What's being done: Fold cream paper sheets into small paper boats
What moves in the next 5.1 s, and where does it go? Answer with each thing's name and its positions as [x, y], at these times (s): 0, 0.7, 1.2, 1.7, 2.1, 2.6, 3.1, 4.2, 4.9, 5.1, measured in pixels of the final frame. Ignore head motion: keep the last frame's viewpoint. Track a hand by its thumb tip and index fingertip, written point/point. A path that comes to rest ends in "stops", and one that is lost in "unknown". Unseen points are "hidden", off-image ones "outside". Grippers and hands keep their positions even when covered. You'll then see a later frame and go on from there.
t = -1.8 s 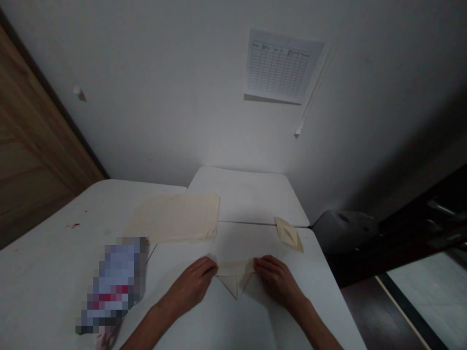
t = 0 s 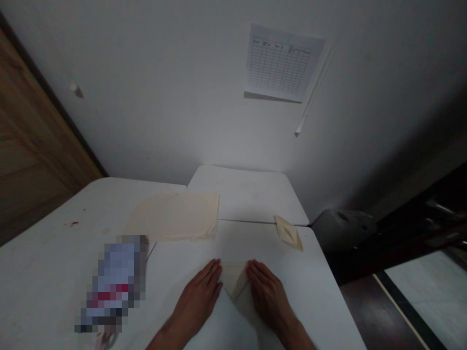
folded cream paper sheet: [234, 276] [233, 279] [235, 281] [235, 277] [239, 249] [240, 260] [240, 259] [239, 261] [229, 256] [230, 255]
left hand: [221, 285]/[225, 268] [208, 302]/[213, 282] [208, 277]/[213, 263] [217, 272]/[220, 267] [216, 256]/[222, 255] [209, 270]/[222, 267] [204, 267]/[218, 265] [223, 284]/[230, 272] [219, 265]/[219, 256] [217, 264]/[219, 253]
right hand: [257, 283]/[244, 269] [256, 273]/[251, 271] [254, 267]/[250, 263] [254, 264]/[253, 265] [263, 256]/[259, 258] [266, 271]/[259, 268] [266, 271]/[259, 268] [258, 284]/[252, 266] [236, 267]/[228, 265] [236, 268]/[226, 264]

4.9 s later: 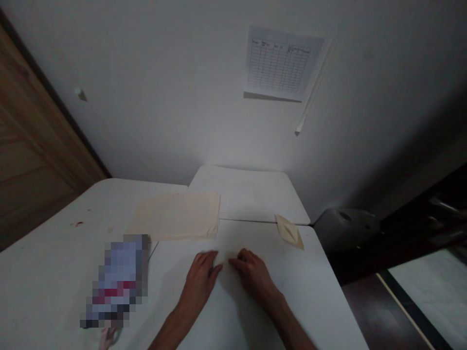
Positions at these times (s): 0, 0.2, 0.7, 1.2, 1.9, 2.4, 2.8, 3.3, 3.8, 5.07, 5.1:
left hand: [220, 264]/[221, 254] [218, 263]/[220, 252] [221, 262]/[223, 264] [212, 276]/[227, 270] [208, 280]/[225, 269] [208, 281]/[226, 270] [209, 283]/[224, 272] [208, 288]/[222, 277] [208, 290]/[219, 278] [213, 290]/[225, 278] [213, 289]/[225, 277]
right hand: [237, 266]/[229, 264] [237, 267]/[227, 263] [237, 267]/[226, 260] [237, 268]/[225, 261] [238, 268]/[227, 262] [237, 269]/[225, 263] [237, 269]/[225, 262] [237, 270]/[225, 261] [234, 273]/[220, 266] [254, 262]/[250, 251] [256, 263]/[251, 251]

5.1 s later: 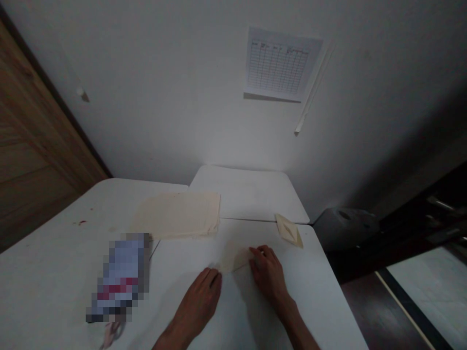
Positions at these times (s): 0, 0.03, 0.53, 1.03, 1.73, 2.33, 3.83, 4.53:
folded cream paper sheet: [234, 257] [235, 258] [246, 256] [247, 257] [248, 257] [249, 260] [245, 259] [234, 263]
left hand: [213, 287]/[225, 275] [213, 286]/[225, 274] [239, 258]/[235, 262] [240, 260]/[243, 260] [241, 258]/[248, 253] [242, 260]/[251, 260] [233, 258]/[234, 255] [216, 283]/[219, 282]
right hand: [254, 260]/[249, 249] [255, 260]/[251, 249] [258, 256]/[254, 248] [256, 254]/[254, 242] [255, 259]/[249, 259] [258, 265]/[249, 260] [259, 258]/[257, 257] [253, 271]/[249, 265]

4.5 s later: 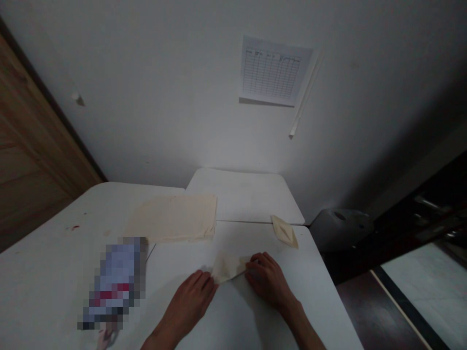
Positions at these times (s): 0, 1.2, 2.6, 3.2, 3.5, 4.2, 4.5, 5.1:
left hand: [213, 287]/[215, 285] [221, 253]/[225, 247] [219, 258]/[227, 254] [219, 269]/[231, 264] [214, 273]/[231, 267] [220, 270]/[233, 265] [223, 266]/[231, 265] [226, 278]/[233, 268]
right hand: [250, 273]/[246, 268] [245, 266]/[240, 258] [250, 258]/[245, 254] [258, 268]/[247, 262] [255, 268]/[248, 263] [245, 264]/[243, 253] [248, 264]/[241, 254] [243, 267]/[240, 264]

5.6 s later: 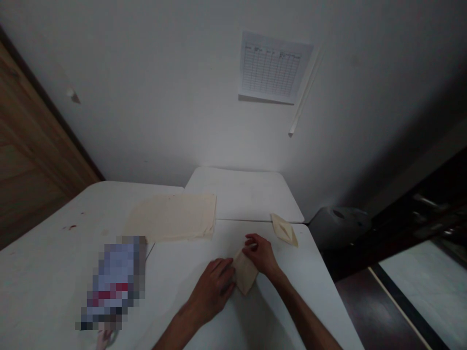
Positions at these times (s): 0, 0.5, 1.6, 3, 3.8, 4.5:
folded cream paper sheet: [244, 271] [241, 277] [234, 272] stops
left hand: [231, 283]/[237, 272] [236, 254]/[239, 260] [228, 253]/[231, 255] [228, 277]/[232, 263] [226, 277]/[232, 263] [222, 278]/[234, 273]
right hand: [244, 250]/[244, 238] [242, 250]/[245, 241] [244, 251]/[241, 250] [239, 260]/[233, 255] [249, 259]/[240, 253] [243, 276]/[242, 254]

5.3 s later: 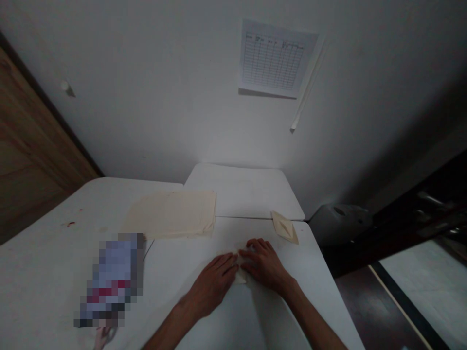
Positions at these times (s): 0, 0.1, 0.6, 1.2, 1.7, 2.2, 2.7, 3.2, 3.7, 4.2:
left hand: [231, 277]/[241, 269] [230, 278]/[241, 269] [230, 280]/[239, 267] [214, 302]/[226, 284] [221, 273]/[227, 270] [227, 277]/[231, 262] [227, 279]/[231, 263] [228, 279]/[231, 263] [227, 278]/[231, 263] [230, 290]/[231, 268]
right hand: [244, 266]/[240, 253] [244, 269]/[240, 253] [243, 287]/[241, 253] [244, 288]/[241, 252] [244, 286]/[241, 252] [238, 264]/[233, 252] [245, 263]/[240, 249] [248, 267]/[242, 258] [257, 292]/[245, 281] [249, 283]/[238, 271]

